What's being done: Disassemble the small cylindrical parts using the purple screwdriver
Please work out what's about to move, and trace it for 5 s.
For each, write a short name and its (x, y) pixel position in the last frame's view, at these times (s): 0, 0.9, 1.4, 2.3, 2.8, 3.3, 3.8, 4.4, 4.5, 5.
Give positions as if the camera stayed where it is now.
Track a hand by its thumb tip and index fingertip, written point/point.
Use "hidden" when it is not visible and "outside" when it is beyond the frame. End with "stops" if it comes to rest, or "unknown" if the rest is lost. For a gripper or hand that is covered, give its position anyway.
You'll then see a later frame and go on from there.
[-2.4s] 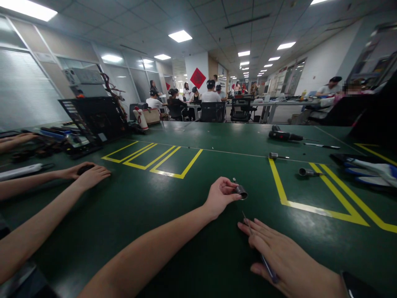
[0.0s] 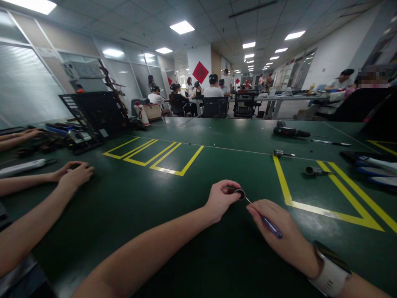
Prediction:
purple screwdriver: (263, 218) (290, 201) (286, 201) (268, 213) (262, 218) (289, 204) stops
right hand: (251, 214)/(243, 214) (276, 185)/(289, 206) (272, 190)/(280, 208) (255, 209)/(251, 215) (252, 216)/(248, 220) (271, 193)/(273, 213) (274, 191)/(287, 209) (271, 193)/(281, 213) stops

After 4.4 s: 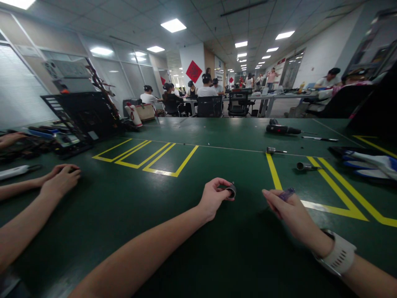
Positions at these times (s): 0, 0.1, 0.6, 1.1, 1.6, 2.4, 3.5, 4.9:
small cylindrical metal part: (231, 191) (231, 191) (233, 192) (244, 202) (242, 200) (243, 199) (240, 201) (239, 204)
purple screwdriver: (280, 199) (279, 198) (280, 201) (281, 198) (280, 199) (280, 209) (270, 223) (264, 238)
left hand: (231, 191)/(230, 185) (230, 191)/(230, 185) (233, 191)/(232, 186) (244, 204)/(244, 194) (242, 201)/(241, 193) (240, 200)/(242, 189) (242, 200)/(244, 194) (242, 203)/(246, 198)
right hand: (261, 190)/(272, 209) (261, 191)/(271, 210) (263, 189)/(270, 208) (264, 186)/(271, 208) (265, 186)/(269, 205) (262, 198)/(262, 216) (252, 214)/(256, 227) (248, 225)/(246, 235)

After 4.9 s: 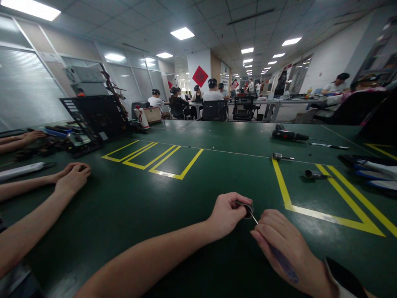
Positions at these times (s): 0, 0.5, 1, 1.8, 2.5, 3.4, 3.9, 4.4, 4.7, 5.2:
small cylindrical metal part: (246, 210) (234, 193) (233, 195) (236, 204) (235, 203) stops
purple screwdriver: (273, 248) (271, 219) (269, 221) (269, 220) (268, 216) stops
left hand: (249, 209)/(254, 205) (237, 204)/(239, 186) (242, 205)/(237, 193) (245, 210)/(240, 207) (242, 207)/(240, 206) (241, 205)/(238, 204) (244, 209)/(238, 207) stops
right hand: (257, 233)/(254, 243) (263, 220)/(254, 215) (261, 219)/(259, 224) (259, 215)/(256, 223) (260, 208)/(257, 217) (264, 205)/(258, 212) (262, 207)/(257, 214) (258, 212)/(254, 218) (262, 209)/(256, 216) (263, 208)/(257, 215)

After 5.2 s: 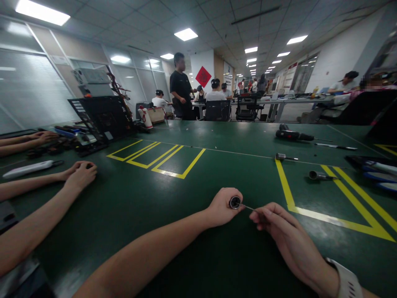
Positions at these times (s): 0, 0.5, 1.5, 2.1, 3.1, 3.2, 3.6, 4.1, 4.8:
right hand: (264, 208)/(258, 215) (258, 214)/(252, 220) (262, 211)/(255, 218) (263, 212)/(257, 220) (260, 214)/(254, 220) (261, 212)/(256, 219) (259, 216)/(254, 222) (263, 210)/(257, 217) (265, 212)/(258, 219)

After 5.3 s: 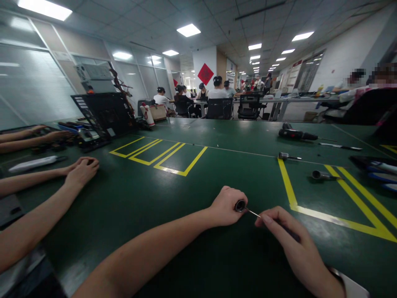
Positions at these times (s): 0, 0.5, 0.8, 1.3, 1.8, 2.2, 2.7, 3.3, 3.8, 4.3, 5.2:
purple screwdriver: (273, 224) (268, 215) (268, 217) (270, 220) (269, 215) (269, 215) (270, 220) (269, 218) (268, 216) stops
right hand: (263, 216)/(258, 227) (267, 207)/(261, 215) (264, 209)/(257, 217) (263, 212)/(257, 220) (267, 209)/(261, 217) (266, 207)/(261, 215) (264, 212)/(258, 220) (264, 210)/(258, 219) stops

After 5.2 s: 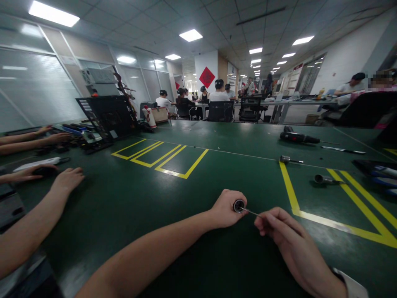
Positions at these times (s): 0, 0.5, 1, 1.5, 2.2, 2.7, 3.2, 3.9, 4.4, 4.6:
purple screwdriver: (269, 220) (269, 223) (269, 219) (272, 230) (274, 228) (275, 227) (272, 224) (272, 227) (271, 219) (270, 221)
right hand: (268, 213)/(262, 221) (264, 216)/(258, 224) (267, 211)/(260, 219) (263, 225)/(259, 232) (265, 219)/(259, 229) (268, 219)/(263, 229) (267, 214)/(264, 227) (265, 219)/(259, 227) (269, 210)/(265, 219) (268, 215)/(263, 222)

